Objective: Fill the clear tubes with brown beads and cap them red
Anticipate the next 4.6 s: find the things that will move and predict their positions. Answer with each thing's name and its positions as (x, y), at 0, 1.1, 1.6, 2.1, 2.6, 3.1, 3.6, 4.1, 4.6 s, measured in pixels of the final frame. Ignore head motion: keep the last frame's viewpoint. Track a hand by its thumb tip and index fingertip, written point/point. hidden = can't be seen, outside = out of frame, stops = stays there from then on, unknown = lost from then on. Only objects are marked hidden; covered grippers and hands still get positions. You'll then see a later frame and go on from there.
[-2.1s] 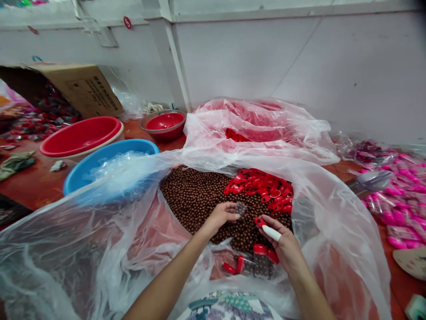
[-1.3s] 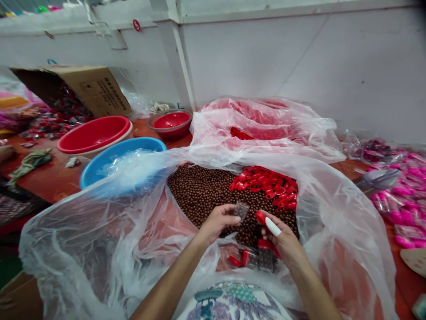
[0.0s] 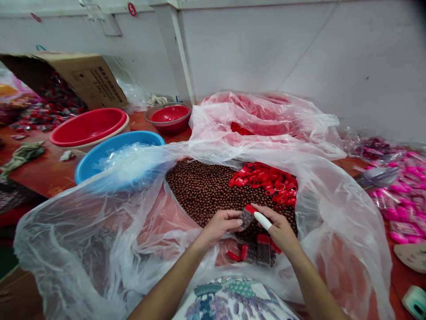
clear tube of brown beads: (245, 220) (243, 226) (235, 231) (239, 234) (242, 240) hidden hidden hidden hidden
red flip cap: (250, 210) (248, 214) (239, 218) (241, 220) (243, 228) hidden hidden hidden hidden
bunch of filled red-capped tubes: (258, 251) (258, 251) (258, 251) (258, 251) (259, 255) (259, 259) (256, 283) (247, 286) (230, 281)
left hand: (244, 223)/(249, 215) (242, 213)/(250, 219) (234, 209)/(244, 208) (233, 209)/(245, 208) (242, 218)/(248, 213) (241, 262)/(241, 248) (248, 270)/(244, 239) (247, 255)/(240, 230) (238, 244)/(234, 220)
right hand: (256, 217)/(250, 206) (244, 238)/(247, 210) (250, 235)/(251, 217) (239, 243)/(242, 213) (240, 246)/(240, 220) (274, 256)/(271, 233) (260, 267)/(265, 235) (253, 267)/(258, 232) (246, 263)/(250, 228)

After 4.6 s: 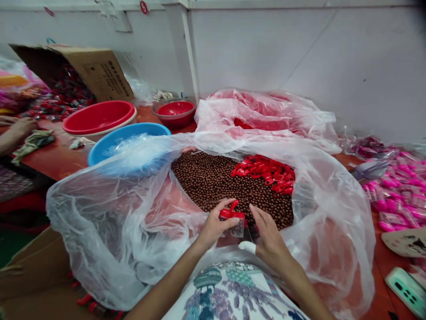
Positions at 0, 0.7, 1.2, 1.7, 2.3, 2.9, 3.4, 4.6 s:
bunch of filled red-capped tubes: (236, 222) (238, 225) (239, 228) (238, 230) (241, 223) (236, 232) (41, 287) (106, 255)
left hand: (239, 219)/(235, 201) (242, 236)/(240, 211) (241, 236)/(240, 213) (242, 242)/(239, 220) (246, 236)/(240, 210) (250, 252)/(244, 212) (167, 247)/(158, 216) (152, 237)/(154, 233)
right hand: (245, 239)/(250, 208) (241, 237)/(244, 214) (242, 237)/(243, 214) (243, 242)/(241, 222) (249, 235)/(251, 212) (252, 237)/(248, 218) (184, 246)/(184, 205) (178, 251)/(164, 245)

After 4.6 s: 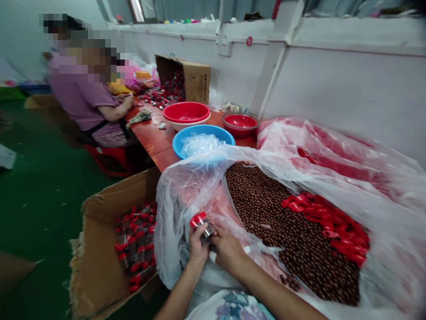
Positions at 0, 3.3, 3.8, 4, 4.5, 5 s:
left hand: (206, 226)/(205, 223) (254, 182)/(260, 174) unknown
right hand: (218, 252)/(207, 238) (274, 179)/(263, 172) (310, 166)/(301, 160) (315, 199)/(307, 192) (314, 254)/(306, 243) (291, 238)/(286, 228)

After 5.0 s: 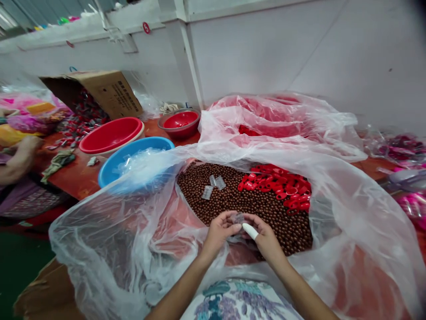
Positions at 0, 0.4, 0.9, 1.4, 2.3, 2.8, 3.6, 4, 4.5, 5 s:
small clear plastic tube: (238, 220) (224, 212) (242, 202) (247, 200) (230, 199) (231, 209) (240, 224) (240, 230) (245, 234) (248, 231)
red flip cap: hidden hidden hidden hidden hidden (262, 200) (250, 217) (250, 224) (254, 225) (252, 221)
left hand: (241, 227)/(238, 214) (223, 215)/(224, 209) (244, 203)/(243, 199) (247, 206)/(244, 195) (233, 207)/(234, 193) (228, 209)/(234, 203) (246, 229)/(250, 217) (247, 232)/(253, 223) (250, 236)/(256, 225) (251, 231)/(255, 222)
right hand: (243, 227)/(240, 217) (261, 225)/(256, 216) (272, 221)/(264, 210) (274, 204)/(264, 194) (259, 193)/(249, 187) (261, 197)/(260, 186) (259, 227)/(251, 210) (257, 229)/(250, 221) (261, 229)/(253, 221) (254, 242)/(251, 217)

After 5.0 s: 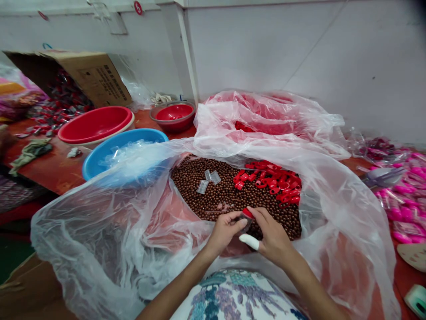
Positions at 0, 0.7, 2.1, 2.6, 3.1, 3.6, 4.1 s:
small clear plastic tube: (244, 223) (250, 227) (246, 232) (246, 236) (244, 238) (264, 247) (269, 249)
red flip cap: (248, 213) (249, 216) (248, 223) (246, 223) (245, 226) (261, 234) (270, 237)
left hand: (247, 222)/(251, 215) (251, 225)/(255, 217) (240, 210)/(255, 228) (244, 213)/(249, 235) (246, 218)/(250, 230) (229, 194)/(230, 189) (214, 184)/(216, 179)
right hand: (249, 233)/(247, 210) (252, 233)/(249, 212) (247, 235)/(250, 210) (246, 243)/(245, 217) (248, 245)/(245, 219) (271, 250)/(257, 224) (246, 194)/(242, 186)

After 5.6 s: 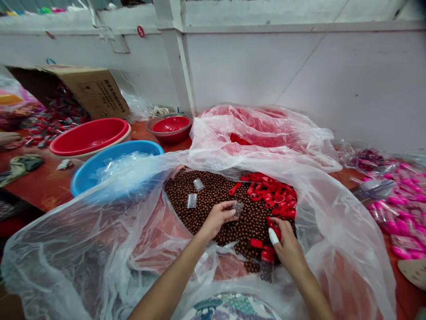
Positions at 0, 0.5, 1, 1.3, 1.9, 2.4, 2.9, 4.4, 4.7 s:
small clear plastic tube: (238, 209) (236, 221) (240, 229) (242, 233) (246, 241) (244, 241) (244, 243) (238, 257) (239, 260)
red flip cap: (271, 222) (265, 219) (256, 219) (253, 222) (247, 223) (244, 227) (244, 228) (239, 242) (239, 246)
left hand: (237, 212)/(237, 203) (234, 222)/(235, 213) (237, 234)/(239, 221) (238, 237)/(240, 224) (247, 248)/(248, 233) (245, 245)/(246, 231) (242, 237)/(246, 232) (238, 233)/(244, 227) (237, 235)/(241, 227)
right hand: (274, 231)/(270, 220) (271, 226)/(265, 213) (260, 227)/(257, 212) (256, 231)/(253, 217) (254, 235)/(255, 217) (250, 246)/(246, 225) (242, 250)/(246, 225) (246, 263)/(239, 235) (250, 263)/(238, 238)

